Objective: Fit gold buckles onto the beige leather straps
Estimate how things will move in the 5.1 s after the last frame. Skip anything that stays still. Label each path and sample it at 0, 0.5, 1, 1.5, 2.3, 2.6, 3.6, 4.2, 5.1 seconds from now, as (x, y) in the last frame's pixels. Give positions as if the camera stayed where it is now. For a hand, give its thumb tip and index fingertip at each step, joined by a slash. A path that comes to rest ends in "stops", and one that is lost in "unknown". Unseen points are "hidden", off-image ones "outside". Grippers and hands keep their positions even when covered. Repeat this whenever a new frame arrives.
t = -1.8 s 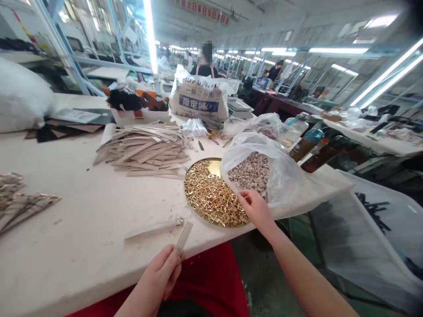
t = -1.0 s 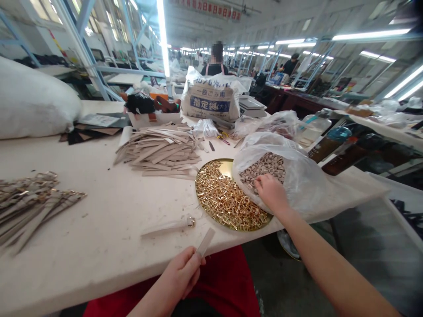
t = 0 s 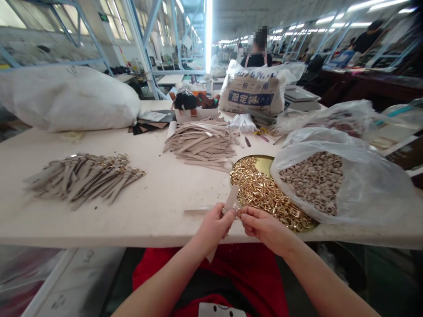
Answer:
beige leather strap: (227, 206) (225, 200) (228, 225) (227, 235) (228, 231) (231, 232) (258, 225) (261, 203) (219, 256)
gold buckle: (239, 212) (234, 211) (236, 218) (227, 238) (225, 237) (227, 237) hidden hidden hidden
small beige leather loop: hidden hidden hidden hidden hidden hidden hidden (276, 198) (229, 241)
left hand: (237, 209)/(232, 217) (230, 214)/(229, 220) (226, 231)/(224, 245) (231, 236)/(230, 247) (229, 236)/(225, 248) (230, 237)/(227, 250) (238, 237)/(236, 241) (249, 214)/(250, 227) (230, 244)/(232, 239)
right hand: (242, 217)/(240, 217) (240, 212)/(237, 215) (239, 223)/(239, 219) (234, 235)/(232, 239) (229, 243)/(229, 236) (231, 244)/(231, 240) (268, 222)/(262, 222) (281, 195)/(280, 201) (239, 238)/(234, 240)

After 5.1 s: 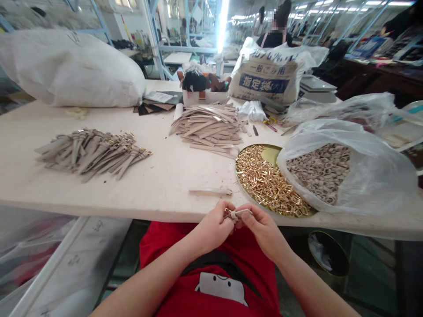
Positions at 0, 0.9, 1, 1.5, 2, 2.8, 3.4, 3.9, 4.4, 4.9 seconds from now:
beige leather strap: (234, 215) (235, 208) (234, 207) (234, 212) (234, 222) (208, 173) (208, 178) stops
beige leather strap: hidden hidden hidden hidden hidden (214, 148) (228, 180) (243, 222) (239, 218) (235, 198)
gold buckle: hidden (246, 210) (247, 207) (248, 217) (245, 224) (224, 182) stops
small beige leather loop: hidden hidden hidden hidden hidden hidden hidden (292, 173) (270, 182) (249, 181)
left hand: (235, 218)/(236, 214) (237, 220)/(232, 218) (236, 221)/(232, 218) (237, 222)/(235, 223) (237, 227)/(235, 230) (211, 149)/(213, 149) (235, 178)/(238, 179) (255, 213)/(260, 211) (249, 206)/(254, 210) (235, 201)/(241, 206)
right hand: (244, 212)/(238, 215) (240, 206)/(244, 212) (240, 205)/(245, 207) (238, 216)/(238, 218) (240, 225)/(237, 225) (225, 180)/(221, 175) (307, 169)/(303, 166) (297, 175)/(294, 175) (271, 183)/(270, 178) (252, 180)/(252, 179)

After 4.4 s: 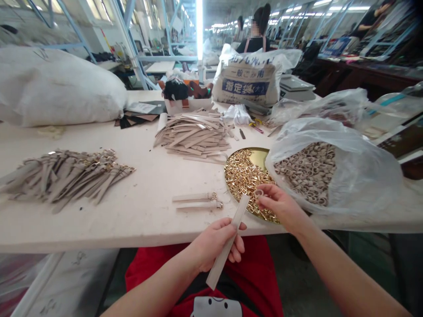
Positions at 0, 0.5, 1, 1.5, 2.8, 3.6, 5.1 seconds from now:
beige leather strap: (229, 240) (224, 215) (225, 218) (224, 213) (231, 222) (231, 228) (231, 234)
gold buckle: hidden hidden hidden (242, 194) (225, 227) (226, 232) (225, 236)
small beige leather loop: (259, 193) (237, 194) (230, 210) hidden hidden hidden hidden
left hand: (238, 226)/(244, 229) (225, 218)/(231, 223) (226, 219)/(225, 231) (223, 212)/(225, 223) (228, 236)/(229, 235) (233, 235)/(227, 241) (233, 243)/(224, 250)
right hand: (260, 195)/(259, 188) (239, 193)/(240, 191) (233, 208)/(233, 205) (240, 199)/(239, 198) (229, 226)/(229, 218) (230, 226)/(232, 238) (231, 235)/(227, 244)

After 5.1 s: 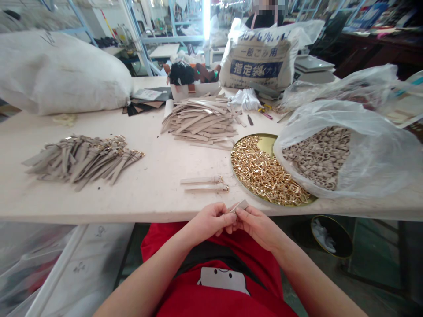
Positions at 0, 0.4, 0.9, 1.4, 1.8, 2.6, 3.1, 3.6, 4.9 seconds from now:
beige leather strap: (237, 209) (236, 205) (239, 208) (238, 209) (239, 205) (240, 194) (240, 206) (236, 210) (234, 218)
gold buckle: (231, 210) (229, 207) (234, 212) (229, 209) hidden hidden hidden hidden (245, 228)
small beige leather loop: hidden hidden hidden hidden hidden (294, 163) (245, 203) (240, 208) hidden
left hand: (238, 216)/(229, 222) (234, 210)/(229, 217) (234, 213)/(232, 224) (234, 212)/(229, 224) (241, 203)/(234, 205) (244, 191)/(243, 203) (240, 207)/(238, 219) (235, 211)/(235, 223) (232, 221)/(227, 211)
right hand: (237, 209)/(233, 218) (234, 205)/(232, 214) (238, 211)/(236, 213) (238, 211)/(240, 215) (239, 205)/(241, 212) (293, 165)/(292, 169) (248, 202)/(245, 206) (244, 205)/(234, 205) (236, 216)/(232, 216)

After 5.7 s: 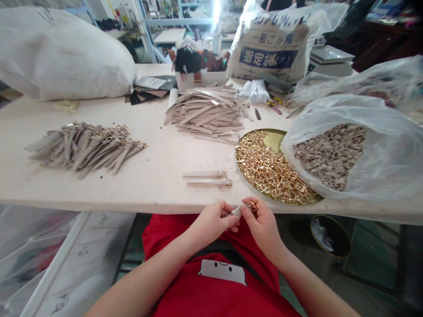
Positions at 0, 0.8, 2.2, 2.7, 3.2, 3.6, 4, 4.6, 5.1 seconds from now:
beige leather strap: (236, 212) (229, 198) (204, 178) stops
beige leather strap: hidden hidden (196, 150) (183, 157) (209, 163) (235, 188) (231, 192) (232, 195) (239, 199)
gold buckle: (252, 206) (241, 193) hidden hidden hidden hidden hidden hidden hidden
small beige leather loop: hidden hidden hidden hidden (288, 149) (254, 181) (252, 185) (247, 183) (240, 198)
left hand: (241, 219)/(235, 216) (229, 195)/(225, 199) (196, 154)/(195, 156) (185, 158)/(185, 157) (209, 166)/(210, 168) (234, 191)/(230, 197) (230, 198)/(227, 201) (232, 198)/(230, 201) (238, 204)/(236, 210)
right hand: (243, 207)/(244, 204) (231, 192)/(232, 192) (304, 154)/(301, 152) unknown

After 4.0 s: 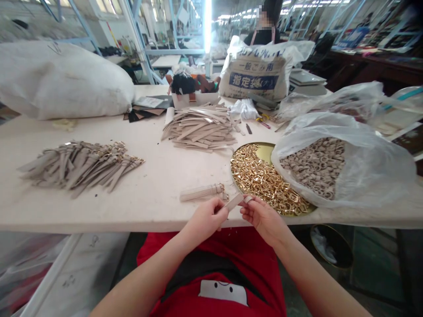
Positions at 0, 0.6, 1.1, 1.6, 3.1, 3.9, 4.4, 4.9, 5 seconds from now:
beige leather strap: (229, 206) (230, 209) (237, 214) (230, 197) (231, 217) (235, 212) (234, 213) (234, 215) (238, 216)
gold buckle: hidden hidden hidden (271, 181) (243, 202) (235, 215) stops
small beige leather loop: (249, 199) (243, 197) (237, 212) hidden hidden hidden hidden hidden hidden
left hand: (228, 212)/(225, 216) (230, 213)/(228, 216) (236, 219)/(235, 225) (233, 199)/(232, 208) (230, 219)/(229, 228) (237, 216)/(235, 224) (236, 215)/(231, 222) (237, 219)/(232, 228) (238, 220)/(232, 230)
right hand: (246, 200)/(244, 198) (248, 198)/(248, 200) (242, 214)/(241, 211) (269, 186)/(267, 183) (249, 206)/(245, 196) (239, 208)/(237, 214) (239, 209)/(237, 215) (239, 216)/(238, 217) (239, 217)/(240, 216)

